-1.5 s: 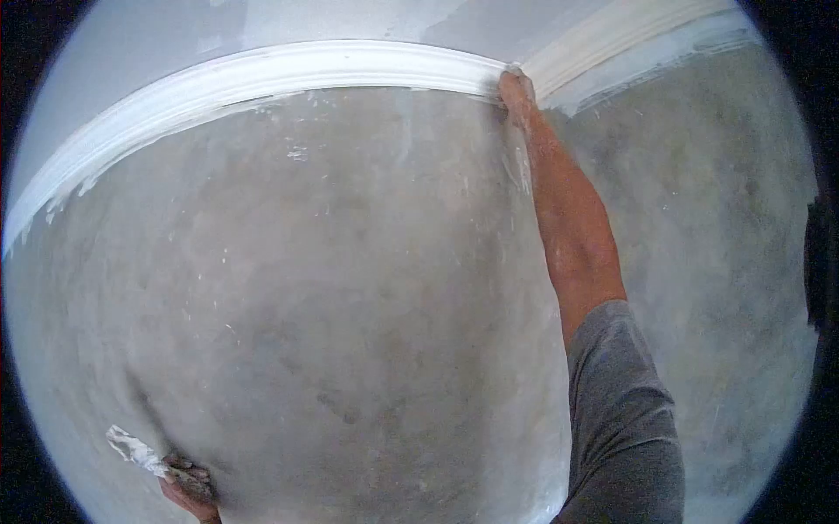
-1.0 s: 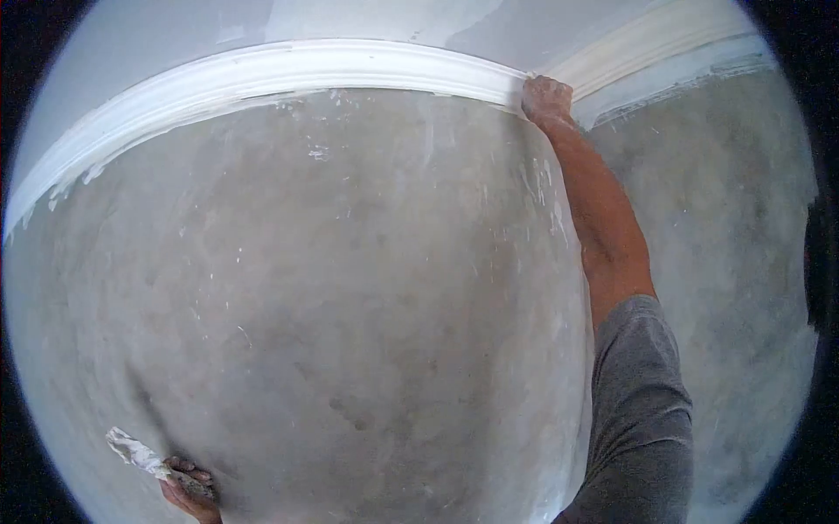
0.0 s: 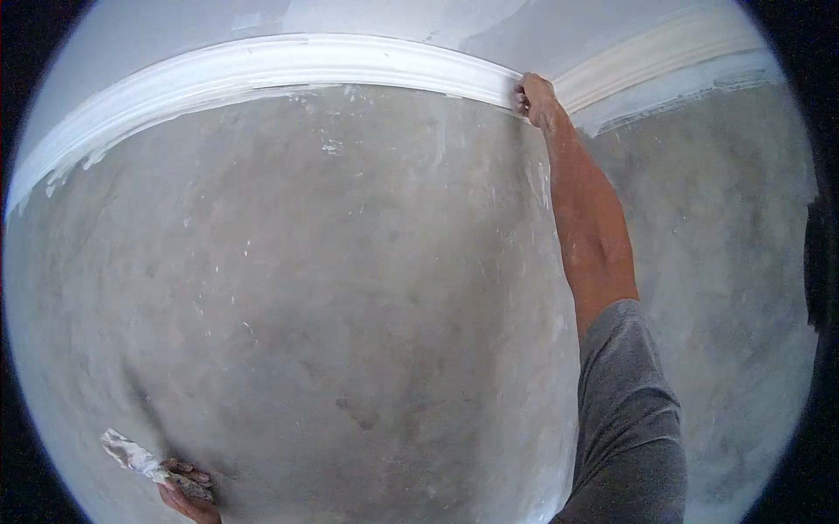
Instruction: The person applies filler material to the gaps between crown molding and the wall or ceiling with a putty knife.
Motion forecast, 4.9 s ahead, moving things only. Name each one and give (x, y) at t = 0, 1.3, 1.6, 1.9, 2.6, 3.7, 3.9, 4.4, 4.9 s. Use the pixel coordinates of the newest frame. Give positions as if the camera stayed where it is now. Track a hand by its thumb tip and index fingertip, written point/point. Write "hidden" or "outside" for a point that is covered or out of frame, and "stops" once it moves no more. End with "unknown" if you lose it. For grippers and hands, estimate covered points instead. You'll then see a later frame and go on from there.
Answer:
wide putty knife: (145, 465) (319, 506) outside outside outside (285, 474) (280, 480) (281, 489) (283, 488)
small narrow putty knife: hidden (405, 516) outside outside outside (566, 191) hidden hidden hidden
left hand: (161, 479)/(167, 463) outside outside outside outside (292, 492)/(296, 484) (293, 500)/(296, 481) (303, 497)/(301, 479) (298, 499)/(303, 479)
right hand: (522, 81)/(516, 85) outside outside outside outside (565, 196)/(552, 191) (542, 123)/(536, 128) (501, 80)/(500, 81) (517, 73)/(510, 79)

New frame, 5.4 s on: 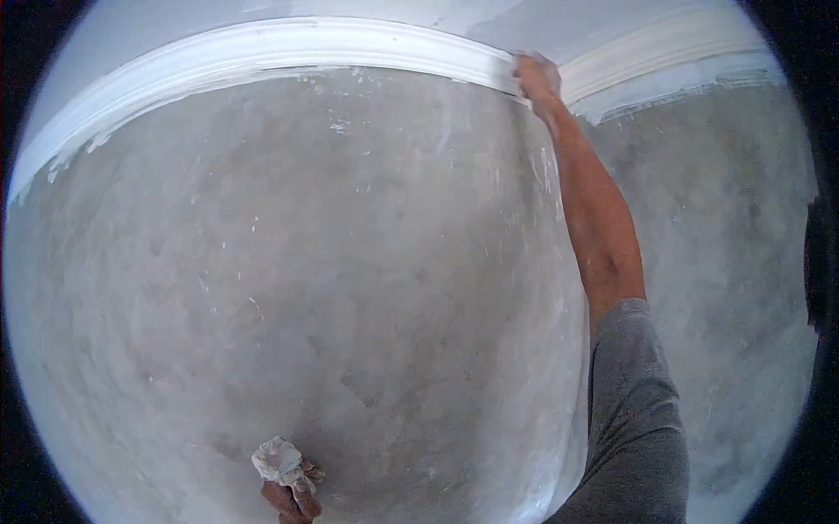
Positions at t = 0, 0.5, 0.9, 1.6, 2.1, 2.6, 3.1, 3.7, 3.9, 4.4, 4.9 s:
wide putty knife: (287, 468) (287, 468) (285, 468) (286, 470) (280, 464) (320, 439) (346, 444) (256, 428) (256, 433) (220, 443) (225, 465)
small narrow putty knife: hidden hidden hidden hidden (491, 111) (362, 384) (406, 447) (533, 113) hidden hidden hidden
left hand: (298, 481)/(303, 463) (296, 482)/(301, 459) (300, 481)/(297, 458) (295, 480)/(297, 457) (296, 464)/(293, 454) (309, 459)/(328, 467) (343, 464)/(358, 479) (269, 448)/(281, 441) (269, 457)/(273, 440) (228, 463)/(239, 455) (230, 478)/(234, 460)
right hand: (518, 57)/(515, 64) (471, 45)/(469, 55) (491, 60)/(491, 68) (543, 82)/(535, 87) (489, 137)/(478, 131) (377, 418)/(357, 397) (427, 466)/(405, 450) (532, 112)/(523, 115) (518, 102)/(514, 106) (451, 89)/(446, 96) (497, 102)/(490, 114)

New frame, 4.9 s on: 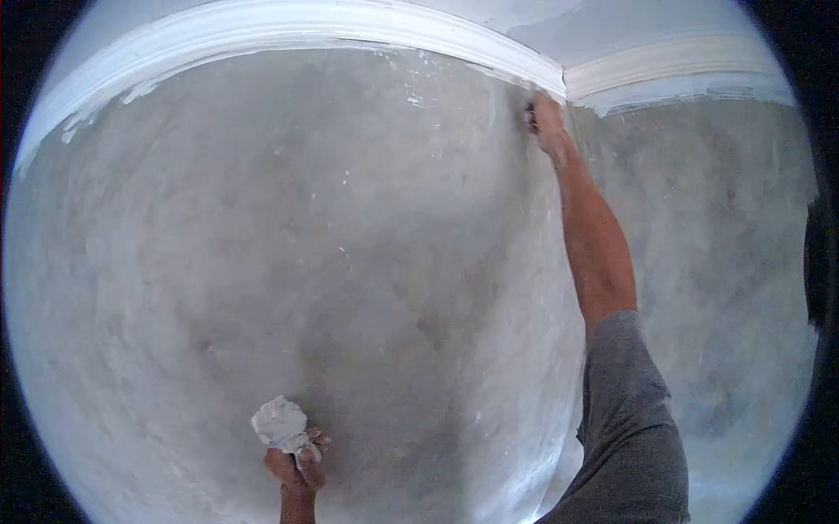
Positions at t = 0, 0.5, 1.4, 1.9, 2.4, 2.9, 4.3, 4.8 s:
wide putty knife: (290, 434) (264, 440) (263, 452) (261, 460) (261, 459) (256, 457) (315, 416) (370, 429)
small narrow putty knife: hidden hidden (476, 71) hidden hidden hidden (379, 341) (452, 358)
left hand: (299, 447)/(296, 428) (300, 449)/(273, 438) (278, 464)/(268, 439) (271, 469)/(274, 438) (269, 465)/(265, 441) (275, 465)/(262, 446) (313, 440)/(328, 438) (362, 444)/(389, 456)
right hand: (532, 94)/(527, 103) (527, 93)/(528, 103) (494, 88)/(473, 69) (570, 113)/(559, 99) (552, 116)/(549, 103) (479, 73)/(477, 74) (401, 369)/(378, 349) (459, 388)/(455, 378)

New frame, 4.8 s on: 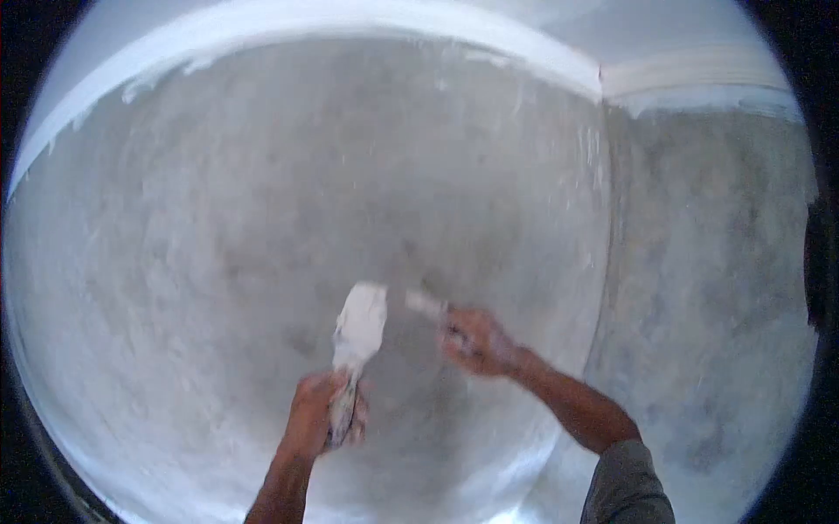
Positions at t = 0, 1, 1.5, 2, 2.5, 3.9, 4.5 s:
wide putty knife: (351, 358) (404, 342) (261, 279) (244, 312) (247, 317) (255, 299) (257, 302)
small narrow putty knife: (439, 313) (448, 323) (506, 139) hidden hidden (380, 70) hidden
left hand: (340, 369)/(363, 387) (397, 351)/(407, 373) (272, 300)/(290, 301) (248, 331)/(261, 318) (250, 334)/(266, 318) (255, 319)/(272, 322) (255, 322)/(273, 323)
right hand: (440, 342)/(438, 332) (452, 347)/(437, 321) (495, 163)/(485, 152) (388, 40)/(390, 50) (292, 40)/(292, 46) (366, 92)/(358, 91) (378, 37)/(378, 34)

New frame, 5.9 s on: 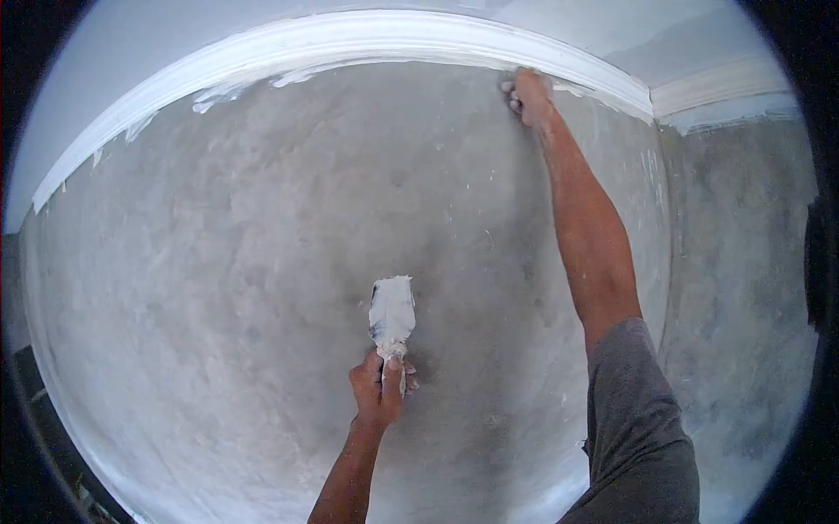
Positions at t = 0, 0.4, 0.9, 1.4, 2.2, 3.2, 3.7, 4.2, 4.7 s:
wide putty knife: (391, 337) (391, 337) (416, 328) (440, 320) (388, 275) (379, 312) stops
small narrow putty knife: hidden (385, 61) (493, 288) (514, 275) (558, 213) (494, 103) (465, 65) hidden hidden
left hand: (394, 355)/(402, 352) (388, 355)/(407, 358) (401, 341)/(435, 358) (428, 326)/(456, 352) (397, 296)/(417, 300) (386, 331)/(396, 316) (384, 331)/(393, 317) stops
right hand: (518, 64)/(508, 74) (390, 88)/(390, 101) (503, 304)/(481, 283) (525, 289)/(496, 260) (562, 235)/(543, 223) (349, 63)/(348, 73) (487, 77)/(460, 58) (517, 71)/(519, 85) (347, 63)/(350, 77)

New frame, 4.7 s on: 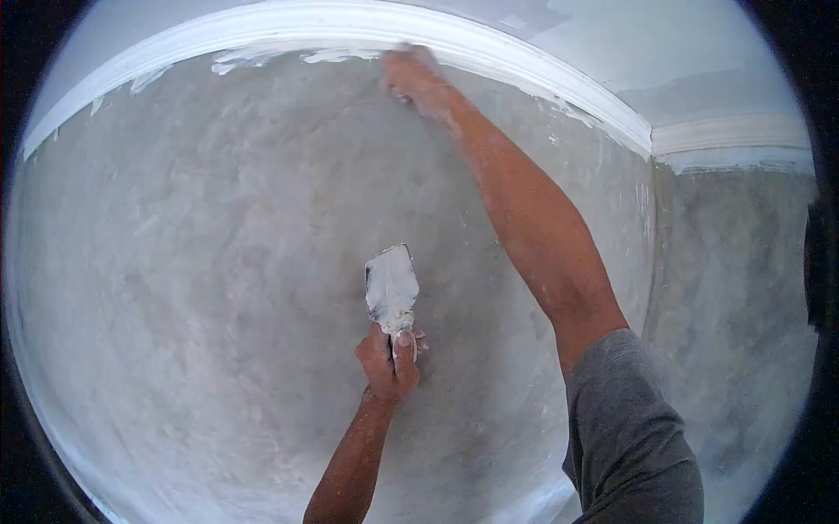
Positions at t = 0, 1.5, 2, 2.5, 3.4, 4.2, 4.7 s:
wide putty knife: (395, 312) (224, 374) (230, 372) (237, 360) (361, 421) (317, 387) (312, 395)
small narrow putty knife: hidden hidden (241, 53) (345, 146) (443, 365) hidden hidden
left hand: (402, 330)/(404, 320) (233, 386)/(245, 368) (235, 386)/(249, 368) (242, 380)/(260, 371) (344, 448)/(339, 410) (335, 393)/(326, 389) (326, 404)/(326, 400)
right hand: (390, 54)/(388, 68) (275, 44)/(292, 45) (250, 70)/(240, 51) (342, 189)/(338, 183) (458, 387)/(430, 369) (579, 174)/(566, 189) (431, 56)/(422, 66)

